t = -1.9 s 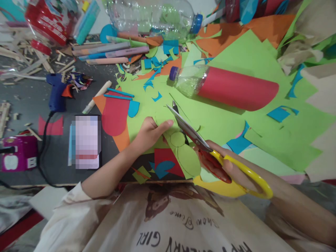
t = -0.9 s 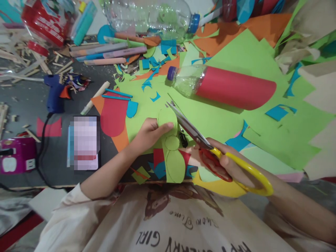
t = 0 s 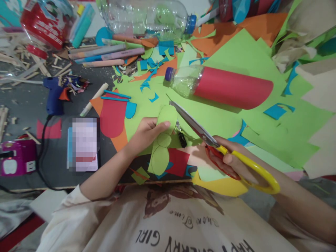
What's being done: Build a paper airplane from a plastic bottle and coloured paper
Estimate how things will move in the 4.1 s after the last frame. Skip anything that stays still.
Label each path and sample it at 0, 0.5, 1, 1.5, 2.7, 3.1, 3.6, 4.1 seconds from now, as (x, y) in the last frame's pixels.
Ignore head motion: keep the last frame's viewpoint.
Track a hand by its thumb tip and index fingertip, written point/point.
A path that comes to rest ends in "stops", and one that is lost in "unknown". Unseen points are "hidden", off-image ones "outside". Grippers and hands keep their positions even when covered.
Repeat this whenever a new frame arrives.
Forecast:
scissors with red and yellow handles: (216, 146) (224, 124) (226, 115) (224, 113) (224, 113) (226, 114) (237, 122) (227, 143)
green paper propeller cutout: (164, 139) (163, 133) (166, 136) (168, 137) (146, 106) (148, 101) (156, 114) (147, 109)
plastic bottle wrapped in red paper: (220, 86) (220, 86) (221, 81) (220, 82) (220, 82) (220, 82) (221, 75) (217, 85)
left hand: (176, 123)/(168, 135) (168, 114)/(167, 128) (174, 125)/(157, 134) (176, 132)/(167, 139) (172, 119)/(161, 137) (166, 116)/(162, 130) (165, 114)/(162, 122) (162, 109)/(168, 121)
right hand: (220, 155)/(202, 150) (219, 130)/(221, 117) (228, 122)/(227, 109) (181, 132)/(172, 131) (207, 123)/(201, 121) (236, 125)/(227, 108) (233, 129)/(228, 118) (243, 155)/(215, 151)

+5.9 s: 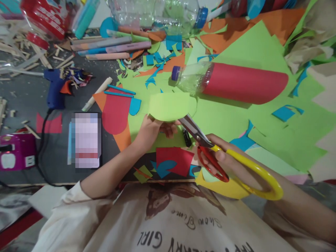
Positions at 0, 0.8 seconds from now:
green paper propeller cutout: (167, 109) (144, 108)

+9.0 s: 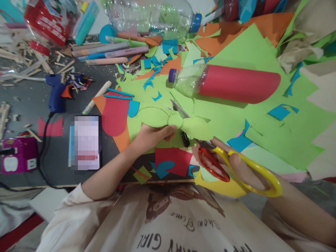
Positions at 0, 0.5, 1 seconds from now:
left hand: (181, 126)/(170, 137) (180, 124)/(169, 135) (178, 122)/(165, 128)
right hand: (229, 157)/(202, 160) (234, 159)/(200, 154) unknown

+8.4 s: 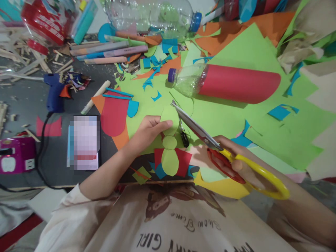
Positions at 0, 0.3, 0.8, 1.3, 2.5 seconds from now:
scissors with red and yellow handles: (220, 150) (223, 151) (229, 130) (254, 110) (252, 109)
green paper propeller cutout: (170, 142) (166, 141) (162, 130) (163, 130) (170, 123)
plastic bottle wrapped in red paper: (225, 83) (225, 83) (225, 83) (229, 74) (229, 76)
left hand: (175, 122)/(166, 135) (177, 122)/(167, 135) (165, 110)/(159, 124) (168, 111)/(154, 126) (171, 114)/(159, 116)
right hand: (237, 166)/(208, 155) (241, 166)/(210, 153) (225, 136)/(225, 128) (257, 110)/(256, 103) (171, 137)/(165, 124)

